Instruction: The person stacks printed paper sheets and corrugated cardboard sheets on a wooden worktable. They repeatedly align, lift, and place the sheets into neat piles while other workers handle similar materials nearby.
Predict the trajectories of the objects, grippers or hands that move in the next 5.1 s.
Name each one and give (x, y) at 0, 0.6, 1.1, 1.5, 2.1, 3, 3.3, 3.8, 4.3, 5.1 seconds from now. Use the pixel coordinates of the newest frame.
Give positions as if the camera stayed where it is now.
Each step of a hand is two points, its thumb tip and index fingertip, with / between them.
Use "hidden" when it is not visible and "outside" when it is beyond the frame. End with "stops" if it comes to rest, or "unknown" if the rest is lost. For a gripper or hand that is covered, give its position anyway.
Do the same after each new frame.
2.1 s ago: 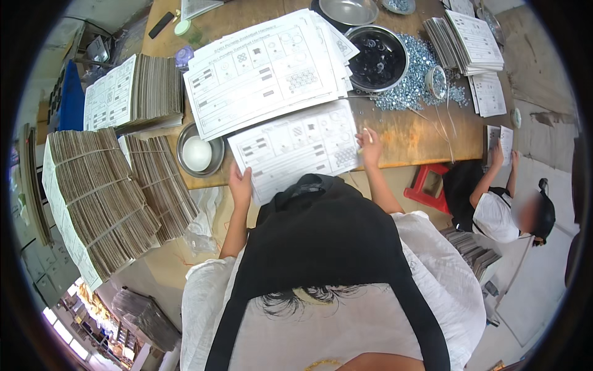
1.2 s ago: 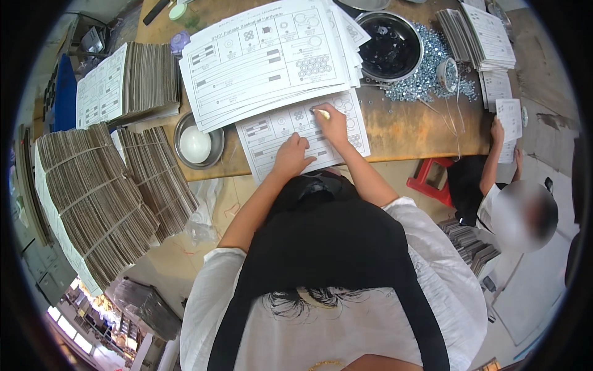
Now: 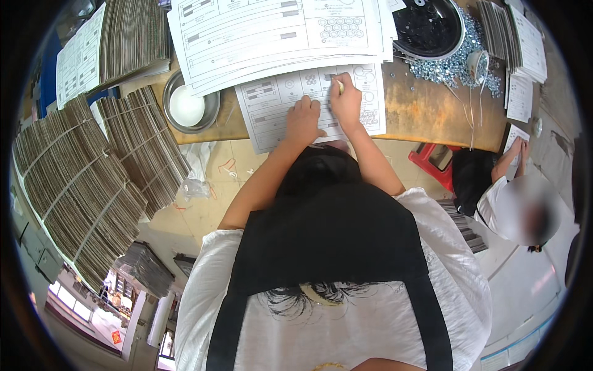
printed hardware sheet: (310, 107) (312, 106) (309, 102) (319, 126) (285, 17) stops
printed hardware sheet: hidden hidden hidden hidden (311, 107) (311, 107) (311, 107) (311, 107) (306, 108) (314, 118)
small pale yellow tool: (339, 85) (396, 92) (384, 103) (371, 98) (343, 89) (340, 90) (339, 90) (354, 94) (389, 104) (391, 115)
left hand: (324, 134)/(317, 115) (239, 107)/(235, 95) (243, 111)/(232, 101) (229, 120)/(225, 108) (317, 122)/(308, 111) (319, 140)/(314, 120) (320, 139)/(314, 119) (306, 121)/(299, 107) (253, 127)/(235, 108) (246, 132)/(245, 121)
right hand: (335, 82)/(337, 79) (395, 90)/(400, 81) (384, 92)/(382, 87) (404, 97)/(401, 93) (336, 87)/(334, 82) (324, 89)/(326, 83) (333, 85)/(333, 82) (352, 89)/(355, 83) (388, 97)/(390, 90) (395, 102)/(393, 97)

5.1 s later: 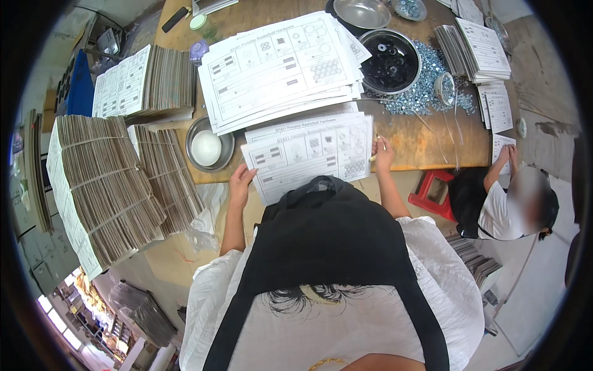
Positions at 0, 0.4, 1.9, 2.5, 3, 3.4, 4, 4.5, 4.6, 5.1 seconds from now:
printed hardware sheet: (310, 160) (275, 65) (278, 86) (278, 86) hidden hidden hidden hidden hidden hidden
printed hardware sheet: hidden (305, 152) (305, 152) (303, 155) (292, 108) (279, 78) stops
small pale yellow tool: (376, 151) (369, 145) hidden (365, 134) (391, 152) (342, 131) (321, 129) (328, 130) (327, 129) (356, 132)
left hand: (255, 171)/(254, 163) (202, 89)/(198, 84) (317, 171)/(311, 163) (257, 156)/(245, 149) (214, 123)/(212, 113) (254, 100)/(249, 99) (316, 157)/(306, 147) (316, 156)/(307, 147) (316, 156)/(306, 147) (284, 143)/(278, 137)
right hand: (378, 138)/(376, 136) (374, 134)/(371, 132) (320, 138)/(321, 136) (361, 132)/(366, 124) (394, 139)/(391, 138) (333, 128)/(332, 127) (317, 127)/(319, 125) (323, 127)/(325, 126) (323, 126)/(324, 125) (348, 130)/(352, 124)

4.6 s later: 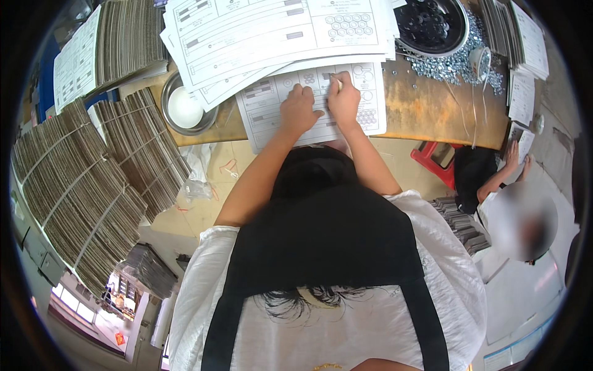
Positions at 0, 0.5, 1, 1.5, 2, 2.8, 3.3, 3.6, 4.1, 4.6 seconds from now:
printed hardware sheet: (311, 106) (314, 104) (315, 100) (336, 130) (277, 6) stops
small stack of printed sheets: (311, 109) (311, 109) (311, 109) (311, 109) (311, 109) (315, 109) (452, 125) (490, 135) (486, 131) (487, 129)
small pale yellow tool: (338, 83) (378, 98) (409, 114) (404, 124) (399, 131) (392, 107) (508, 184) (494, 212) (481, 194) (466, 88)
left hand: (321, 114)/(310, 102) (283, 97)/(276, 88) (241, 115)/(233, 102) (245, 129)/(247, 121) (168, 20)/(162, 16) (253, 110)/(256, 106) (398, 94)/(397, 92) (459, 103)/(455, 102) (444, 103)/(437, 102) (345, 99)/(353, 101)
right hand: (334, 79)/(335, 79) (365, 89)/(371, 82) (383, 97)/(390, 91) (411, 116)/(410, 111) (399, 115)/(398, 109) (377, 90)/(370, 95) (489, 168)/(485, 162) (476, 200)/(472, 197) (459, 175)/(453, 177) (444, 75)/(442, 68)

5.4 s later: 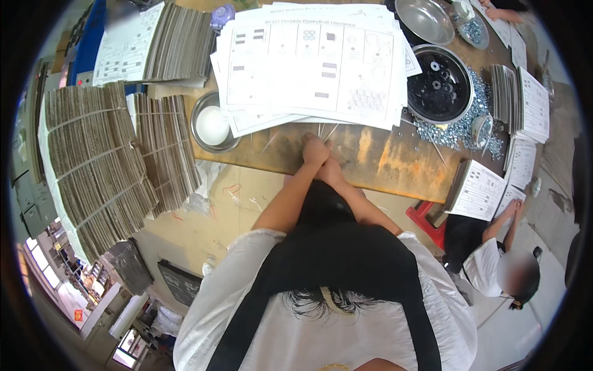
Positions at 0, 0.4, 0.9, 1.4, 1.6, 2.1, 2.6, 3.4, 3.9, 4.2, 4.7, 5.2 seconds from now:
large pile of printed cardboard sheets: (311, 70) (311, 70) (311, 70) (311, 70) (311, 70) (311, 70) (311, 70) (311, 70) (311, 70) (311, 70) (326, 76) (324, 95)
bunch of clear plastic straps: (320, 135) (315, 139) (321, 286) (313, 279) (321, 293) (288, 309) (295, 292) (318, 248) hidden hidden hidden hidden
left hand: (326, 141)/(313, 137) (322, 148)/(321, 149) (307, 300)/(316, 292) (292, 286)/(293, 274) (292, 314)/(269, 297) (247, 322)/(257, 306) (299, 305)/(295, 301) (315, 260)/(313, 260) (228, 223)/(220, 217) (196, 92)/(210, 88) outside (336, 22)/(331, 35)
right hand: (318, 161)/(317, 154) (358, 176)/(356, 159) (326, 306)/(306, 286) (287, 290)/(304, 303) (289, 300)/(302, 301) (334, 311)/(332, 304) (337, 290)/(336, 282) (343, 271)/(348, 263) (342, 194)/(337, 186) (399, 103)/(412, 83) (379, 134)/(405, 139) (350, 121)/(355, 125)

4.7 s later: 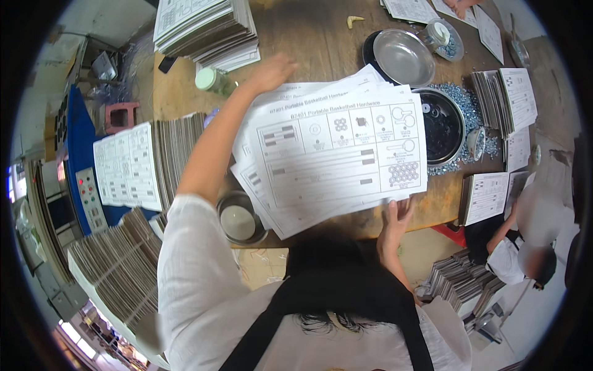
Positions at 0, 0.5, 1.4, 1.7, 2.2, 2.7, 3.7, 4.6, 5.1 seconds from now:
large pile of printed cardboard sheets: (329, 153) (330, 164) (326, 170) (325, 179) (330, 197) (332, 210) (357, 193) (333, 182) (329, 166)
left hand: (294, 71)/(289, 66) (320, 86)/(317, 97) (328, 104)/(324, 118) (321, 125)/(311, 137) (341, 163)/(320, 162) (302, 176)/(285, 176) (343, 225)/(315, 201) (285, 165)/(290, 158) (254, 225)/(263, 209)
right hand: (391, 203)/(413, 194) (365, 200)/(367, 193) (368, 226)/(363, 210) (368, 226)/(363, 209) (369, 222)/(360, 201) (381, 174)/(360, 168) unknown

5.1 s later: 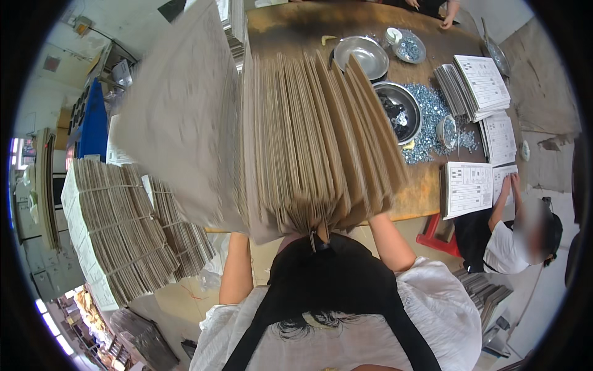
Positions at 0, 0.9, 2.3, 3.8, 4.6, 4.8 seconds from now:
large pile of printed cardboard sheets: (296, 144) (309, 192) (311, 189) (320, 205) stops
left hand: (229, 195)/(240, 184) (259, 199)/(230, 164) (196, 171)/(202, 157) (293, 198)/(268, 184) (353, 256)/(363, 226) (348, 259)/(359, 231)
right hand: (358, 167)/(346, 156) (339, 178)/(365, 121) (337, 179)/(365, 127) (334, 203)/(366, 175) (372, 198)/(372, 184) (368, 194)/(367, 180)

